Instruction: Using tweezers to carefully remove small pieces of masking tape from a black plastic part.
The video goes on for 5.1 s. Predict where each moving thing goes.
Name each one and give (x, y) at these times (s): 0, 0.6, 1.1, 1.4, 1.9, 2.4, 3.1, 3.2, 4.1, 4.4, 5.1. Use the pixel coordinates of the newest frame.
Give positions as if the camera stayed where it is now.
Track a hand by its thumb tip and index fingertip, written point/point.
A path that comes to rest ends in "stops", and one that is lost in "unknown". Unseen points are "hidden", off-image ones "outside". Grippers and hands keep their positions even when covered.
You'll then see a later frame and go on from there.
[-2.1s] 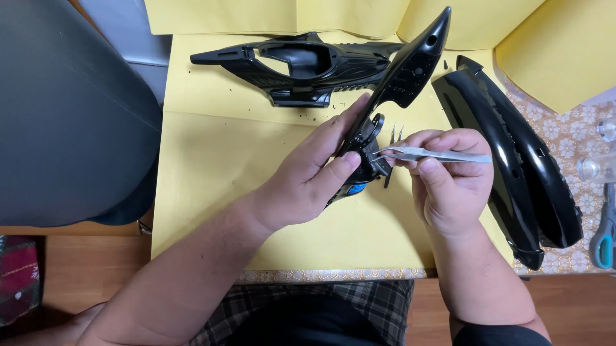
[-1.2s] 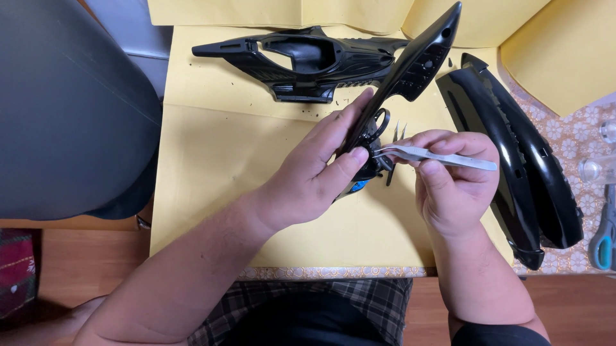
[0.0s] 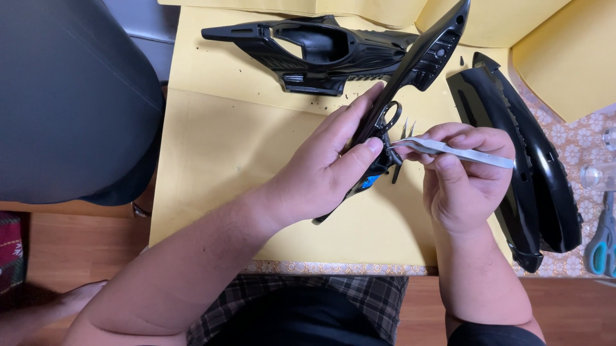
black plastic part with blue detail: (380, 110) (379, 110) (380, 111) (379, 110) (380, 110) (379, 110) (378, 110) (381, 110) (382, 131) (377, 124) (376, 126)
silver curved tweezers: (453, 152) (451, 155) (449, 152) (452, 154) (450, 153) (451, 151) (506, 156) (532, 171) (410, 193) (419, 184) (432, 182)
left hand: (376, 141)/(379, 85) (376, 142)/(377, 86) (376, 142)/(378, 87) (375, 141)/(378, 87) (376, 142)/(379, 88) (376, 141)/(378, 86) (383, 148)/(380, 84) (385, 155)/(383, 97) (398, 179)/(377, 127) (391, 171)/(375, 117) (391, 172)/(376, 122)
right hand: (443, 158)/(460, 144) (438, 160)/(456, 146) (438, 157)/(453, 145) (441, 159)/(459, 145) (439, 158)/(457, 146) (441, 155)/(458, 144) (525, 155)/(501, 145) (527, 160)/(510, 159) (405, 163)/(402, 165) (408, 170)/(403, 177) (403, 158)/(403, 165)

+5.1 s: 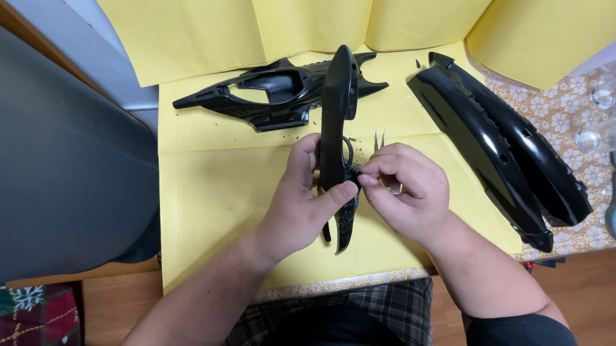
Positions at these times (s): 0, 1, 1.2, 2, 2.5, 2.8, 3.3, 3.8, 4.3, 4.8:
silver curved tweezers: (395, 188) (395, 159) stops
left hand: (354, 187)/(333, 145) (334, 166)/(340, 131) (337, 167)/(341, 135) (339, 173)/(342, 142) (340, 173)/(342, 144) (341, 174)/(342, 148) (340, 174)/(343, 144) stops
right hand: (363, 171)/(365, 178) (393, 165)/(387, 159) (393, 160)/(386, 158) stops

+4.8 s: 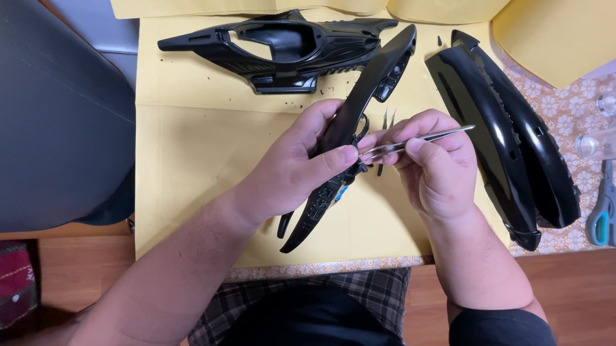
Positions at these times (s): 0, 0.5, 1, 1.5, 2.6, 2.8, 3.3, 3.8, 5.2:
black plastic part with blue detail: (343, 130) (343, 129) (342, 129) (343, 129) (337, 123) (343, 126) (350, 137) (341, 134) (339, 150)
silver curved tweezers: (417, 140) (417, 140) (418, 140) (419, 142) (430, 168) (403, 176) (399, 187) (402, 182) (403, 131)
left hand: (353, 153)/(358, 115) (353, 152)/(359, 114) (353, 150)/(357, 117) (353, 151)/(355, 117) (358, 156)/(345, 112) (365, 168)/(343, 120) (370, 180)/(348, 124) (363, 160)/(345, 122) (341, 125)/(348, 118)
right hand: (406, 142)/(402, 140) (404, 141)/(398, 139) (406, 142)/(401, 138) (407, 140)/(403, 142) (404, 145)/(394, 146) (371, 157)/(375, 153) (373, 164)/(375, 165) (381, 168)/(379, 176) (410, 135)/(401, 123)

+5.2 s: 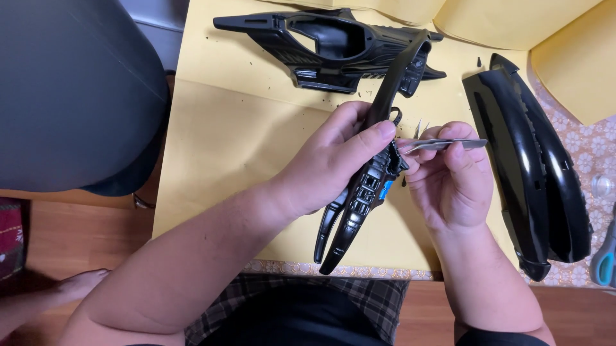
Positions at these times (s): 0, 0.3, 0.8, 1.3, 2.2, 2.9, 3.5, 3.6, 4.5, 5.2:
black plastic part with blue detail: (378, 154) (378, 154) (379, 153) (374, 131) (372, 133) (374, 133) stops
left hand: (389, 128)/(389, 123) (389, 127)/(389, 124) (391, 131)/(391, 120) (393, 135)/(387, 126) (394, 136)/(383, 121) (394, 138)/(386, 126) (393, 141)/(386, 129) (395, 142)/(389, 128) (393, 143)/(388, 129) (394, 147)/(388, 132)
right hand: (450, 149)/(442, 136) (449, 147)/(440, 137) (450, 149)/(444, 139) (450, 151)/(442, 142) (453, 156)/(450, 146) (451, 153)/(447, 146) stops

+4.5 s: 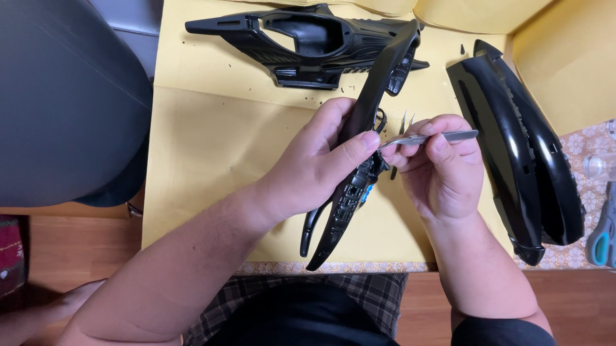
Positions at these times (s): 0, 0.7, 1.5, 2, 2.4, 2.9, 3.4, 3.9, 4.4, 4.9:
left hand: (374, 137)/(370, 123) (375, 141)/(370, 127) (375, 147)/(374, 121) (373, 146)/(374, 117) (376, 151)/(377, 119) (376, 150)/(376, 122) (374, 148)/(375, 122) (375, 148)/(375, 121) (376, 149)/(376, 125) (375, 149)/(383, 122)

